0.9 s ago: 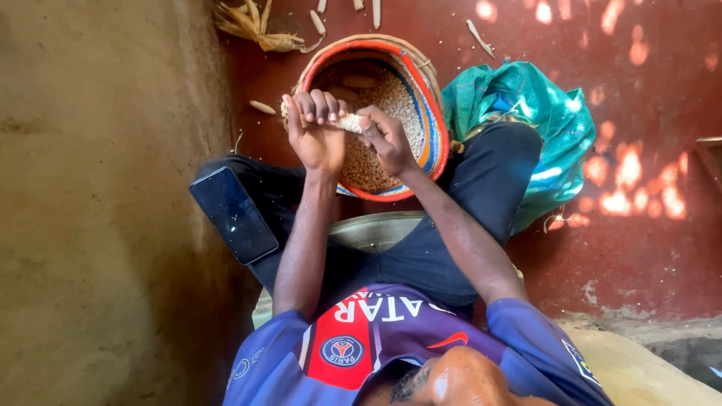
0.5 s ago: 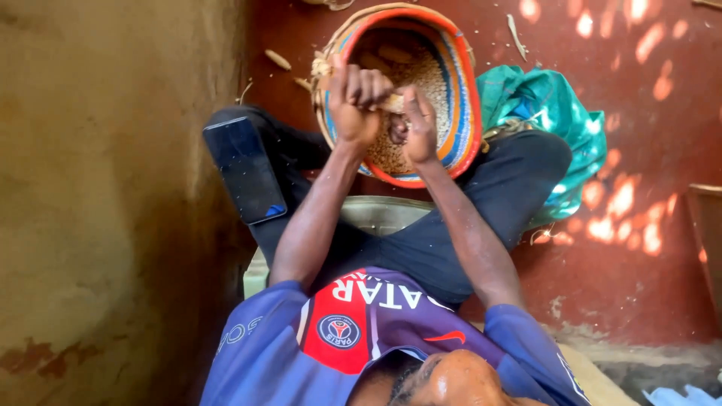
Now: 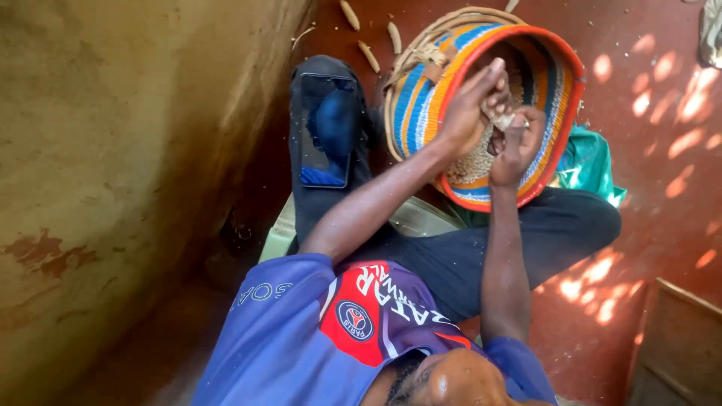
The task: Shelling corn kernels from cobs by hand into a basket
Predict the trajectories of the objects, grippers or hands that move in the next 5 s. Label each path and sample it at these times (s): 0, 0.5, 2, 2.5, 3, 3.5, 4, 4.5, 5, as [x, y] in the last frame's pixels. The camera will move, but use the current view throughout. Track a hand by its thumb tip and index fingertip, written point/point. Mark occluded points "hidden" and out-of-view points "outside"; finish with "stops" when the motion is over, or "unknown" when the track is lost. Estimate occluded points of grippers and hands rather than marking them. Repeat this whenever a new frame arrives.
mostly shelled corn cob: [500, 117] [493, 114] [665, 204] [630, 286] hidden hidden hidden hidden hidden
white corn cob with kernels: hidden hidden hidden hidden hidden hidden hidden [580, 97] [536, 102]
striped woven basket: [487, 111] [487, 111] [490, 124] [484, 128] [492, 125] [497, 128] [498, 124] [513, 107] [513, 107]
left hand: [498, 67]/[503, 88] [504, 80]/[494, 101] [468, 197]/[476, 187] [466, 170]/[467, 169] [472, 166]/[466, 167] [473, 163]/[469, 164] [473, 165]/[474, 163] [509, 138]/[506, 105] [518, 115]/[536, 88]
right hand: [517, 117]/[515, 117] [501, 122]/[489, 119] [663, 224]/[674, 210] [626, 287]/[637, 282] [484, 121]/[478, 105] [453, 151]/[434, 126] [439, 167]/[441, 158] [550, 104]/[579, 85] [581, 99]/[581, 83]

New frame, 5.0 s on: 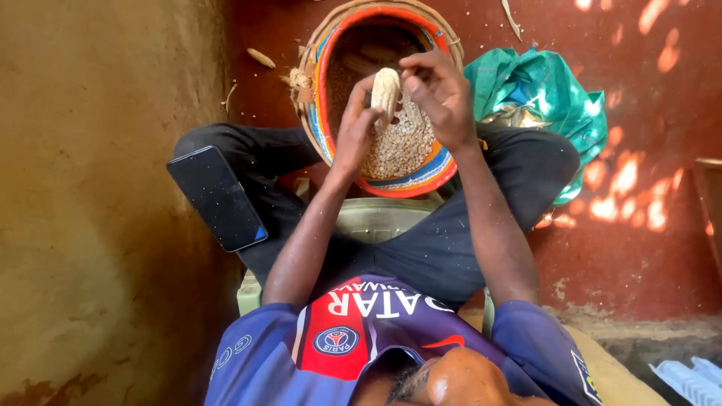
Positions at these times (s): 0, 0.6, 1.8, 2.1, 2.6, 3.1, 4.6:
white corn cob with kernels: [385, 95] [364, 83] [393, 105] [398, 129] stops
white corn cob with kernels: hidden hidden [418, 70] [401, 93] [383, 96] [367, 119] [369, 127]
left hand: [379, 112]/[386, 78] [371, 93]/[359, 66] [395, 118]/[394, 93] [367, 91]/[369, 76] [385, 105]/[376, 90] [371, 97]/[382, 103] [385, 114]/[386, 132]
right hand: [408, 80]/[402, 65] [395, 92]/[391, 84] [406, 83]/[419, 63] [389, 110]/[397, 86] [389, 115]/[389, 76] [399, 92]/[396, 80] [427, 124]/[424, 133]

